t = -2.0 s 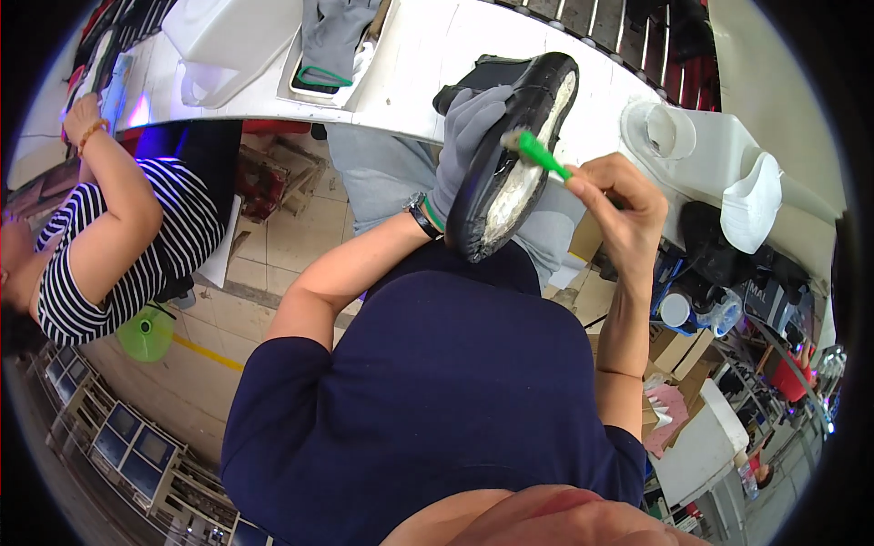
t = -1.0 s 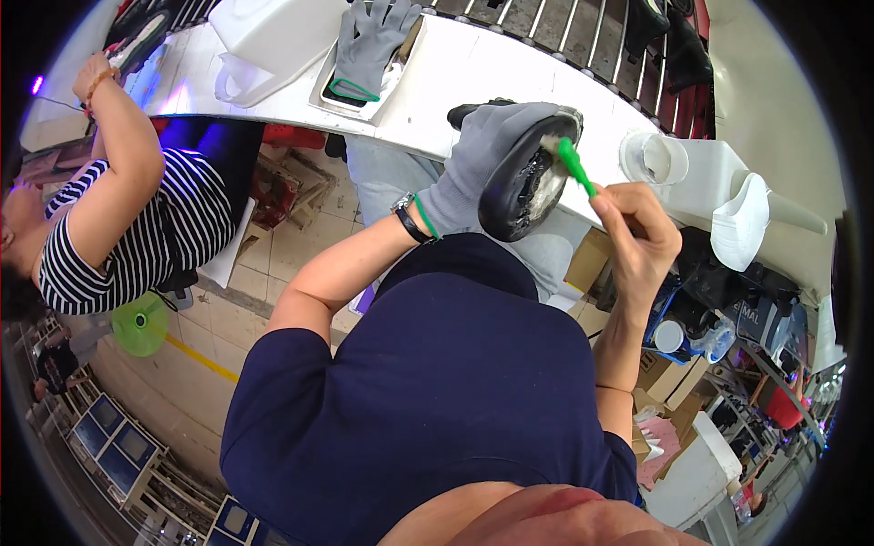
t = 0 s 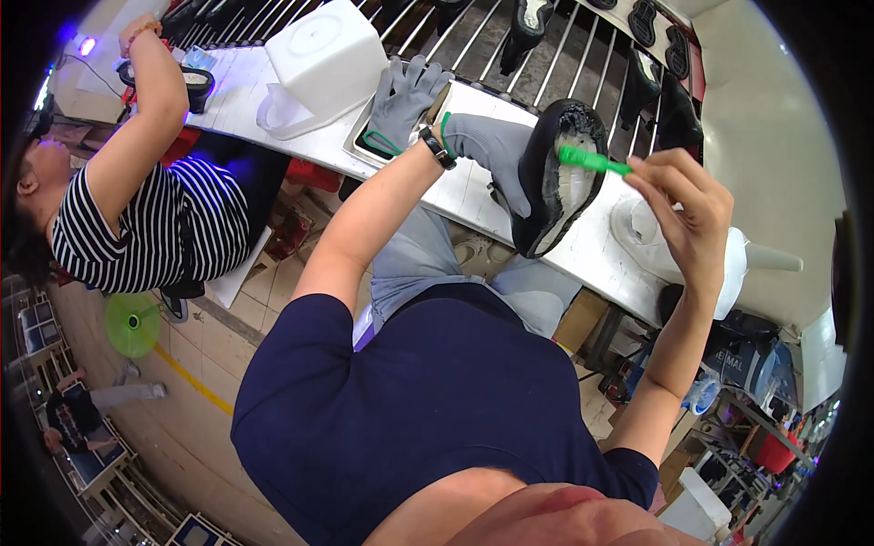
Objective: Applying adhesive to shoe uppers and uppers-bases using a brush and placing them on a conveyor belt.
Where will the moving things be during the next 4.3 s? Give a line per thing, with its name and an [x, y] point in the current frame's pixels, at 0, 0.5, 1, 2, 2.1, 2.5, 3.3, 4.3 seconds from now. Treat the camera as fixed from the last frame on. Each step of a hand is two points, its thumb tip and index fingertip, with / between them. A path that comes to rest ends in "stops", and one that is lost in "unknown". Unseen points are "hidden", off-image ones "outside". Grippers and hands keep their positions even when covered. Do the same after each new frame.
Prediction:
green adhesive brush: [595, 162] [593, 186] [589, 196] [639, 233] [643, 234] [668, 211] [624, 154] [575, 268]
black ankle boot upper: [560, 175] [562, 185] [566, 189] [501, 207] [501, 220] [530, 219] [551, 232] [528, 237]
left hand: [519, 214]/[557, 186] [522, 226]/[552, 197] [525, 224]/[561, 191] [489, 160]/[514, 175] [495, 169]/[520, 187] [536, 175]/[543, 180] [569, 228]/[561, 173] [543, 179]/[544, 177]
right hand: [635, 178]/[641, 168] [637, 203]/[646, 198] [638, 209]/[647, 200] [641, 257]/[645, 254] [640, 258]/[640, 252] [660, 230]/[654, 216] [638, 192]/[639, 187] [598, 273]/[597, 263]

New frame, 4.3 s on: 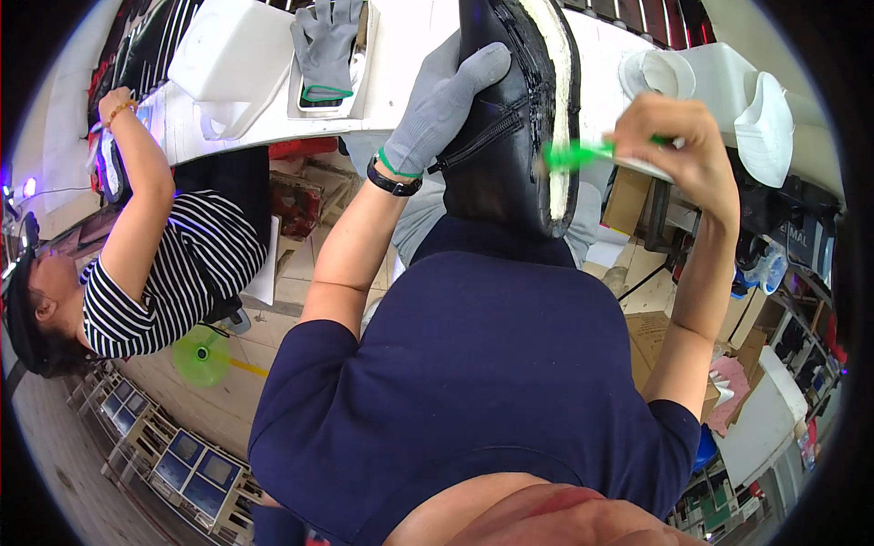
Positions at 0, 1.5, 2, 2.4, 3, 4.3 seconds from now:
green adhesive brush: [587, 153] [570, 158] [541, 126] [552, 141] [572, 117] [624, 83]
black ankle boot upper: [516, 130] [511, 153] [495, 179] [492, 179] [506, 139] [474, 91]
left hand: [502, 54]/[509, 53] [522, 72]/[550, 88] [545, 202]/[566, 178] [539, 207]/[565, 179] [512, 52]/[542, 76] [492, 55]/[474, 40]
right hand: [619, 152]/[614, 139] [599, 156]/[597, 134] [568, 119]/[566, 98] [584, 138]/[577, 114] [610, 125]/[608, 109] [630, 106]/[623, 104]

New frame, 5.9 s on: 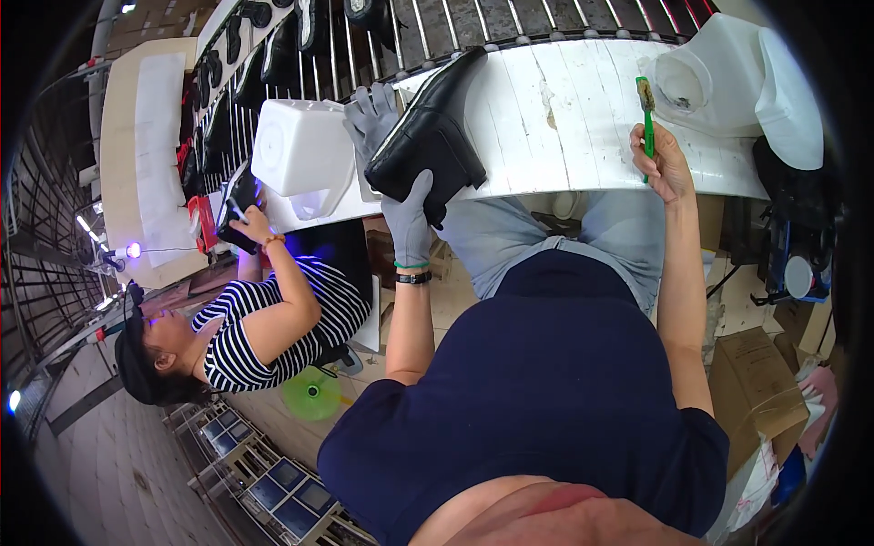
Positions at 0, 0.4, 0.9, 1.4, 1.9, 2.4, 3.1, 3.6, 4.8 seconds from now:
green adhesive brush: [647, 126] [658, 100] [685, 95] [689, 85] [549, 199] [566, 206] [590, 211] [686, 148] [691, 140]
black ankle boot upper: [426, 139] [520, 136] [528, 149] [493, 167] [534, 173] [549, 171] [537, 174] [509, 168] [350, 38]
left hand: [427, 172]/[413, 157] [533, 205]/[500, 142] [537, 117]/[528, 117] [537, 169]/[507, 135] [543, 186]/[495, 152] [560, 180]/[521, 152] [556, 185]/[516, 136] [499, 126]/[460, 90] [373, 62]/[353, 60]
right hand: [655, 132]/[635, 136] [672, 133]/[666, 129] [705, 119]/[706, 115] [691, 110]/[678, 103] [573, 210]/[570, 196] [591, 217]/[586, 199] [610, 228]/[605, 214] [688, 176]/[679, 163] [697, 163]/[683, 153]

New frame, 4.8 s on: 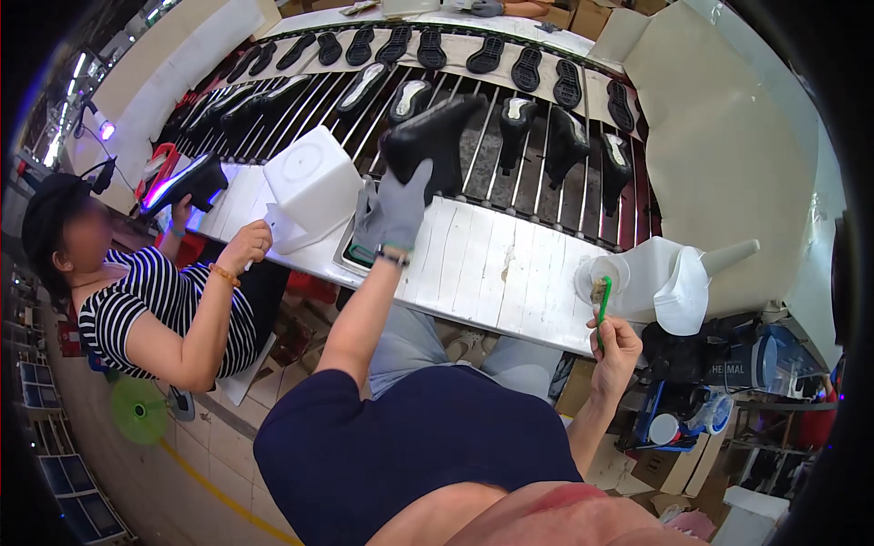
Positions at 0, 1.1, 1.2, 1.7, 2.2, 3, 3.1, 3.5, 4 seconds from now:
green adhesive brush: [604, 306] [555, 296] [548, 296] [543, 298] [583, 303] [606, 286] [614, 288] [591, 283] [519, 317]
black ankle boot upper: [430, 139] [454, 120] stops
black ankle boot upper: [567, 142] [567, 142] [567, 142] [575, 149] [538, 140] [454, 295] [460, 298] [488, 306] [494, 310]
left hand: [429, 166]/[411, 154] [548, 127]/[544, 125] [549, 122]/[548, 128] [579, 136]/[565, 139] [512, 142]/[511, 129] [435, 284]/[468, 273] [437, 281]/[474, 271] [497, 307]/[485, 261] [502, 315]/[480, 286]
right hand: [604, 320]/[595, 314] [555, 305]/[561, 298] [551, 309]/[558, 299] [546, 314]/[555, 301] [579, 315]/[588, 308] [610, 305]/[615, 305] [611, 305]/[614, 303] [597, 293]/[591, 286] [525, 328]/[528, 322]

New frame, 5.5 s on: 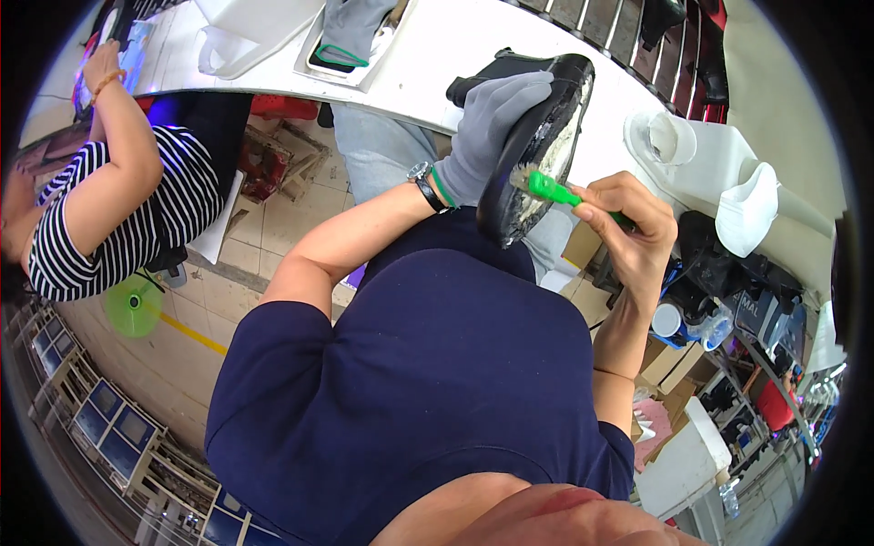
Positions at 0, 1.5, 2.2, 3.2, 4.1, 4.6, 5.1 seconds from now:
green adhesive brush: [563, 195] [679, 35] [621, 85] [663, 155] [611, 120] [620, 35] [617, 39]
black ankle boot upper: [538, 143] [591, 77] [577, 56] [493, 95] [534, 110] [541, 111] [534, 116]
left hand: [544, 129]/[545, 92] [538, 104]/[579, 86] [535, 79]/[577, 52] [467, 39]/[518, 62] [529, 53]/[537, 56] [557, 114]/[539, 57] [547, 125]/[535, 60]
right hand: [570, 211]/[578, 195] [697, 65]/[702, 58] [659, 97]/[665, 89] [665, 164]/[652, 155] [626, 145]/[631, 131] [642, 62]/[643, 52] [645, 55]/[641, 52]

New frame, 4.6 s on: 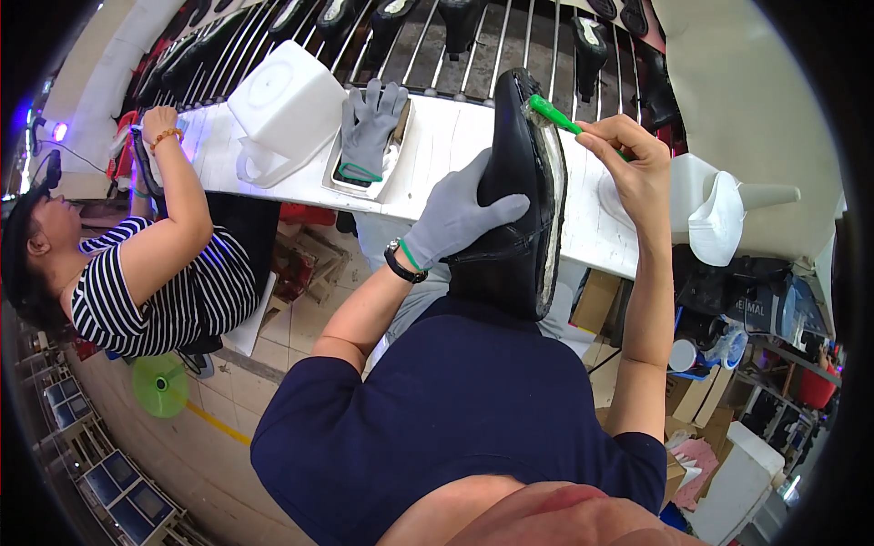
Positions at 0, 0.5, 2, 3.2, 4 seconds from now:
green adhesive brush: [563, 121] [561, 125] [560, 164] [559, 215] [560, 251]
black ankle boot upper: [516, 202] [512, 207] [509, 209] [507, 208] [509, 258]
left hand: [526, 202]/[510, 157] [521, 212]/[507, 159] [506, 185]/[509, 162] [497, 153]/[506, 160] [534, 199]/[550, 214]
right hand: [583, 138]/[582, 129] [583, 131]/[582, 129] [583, 170]/[587, 162] [582, 226]/[584, 220] [576, 251]/[574, 238]

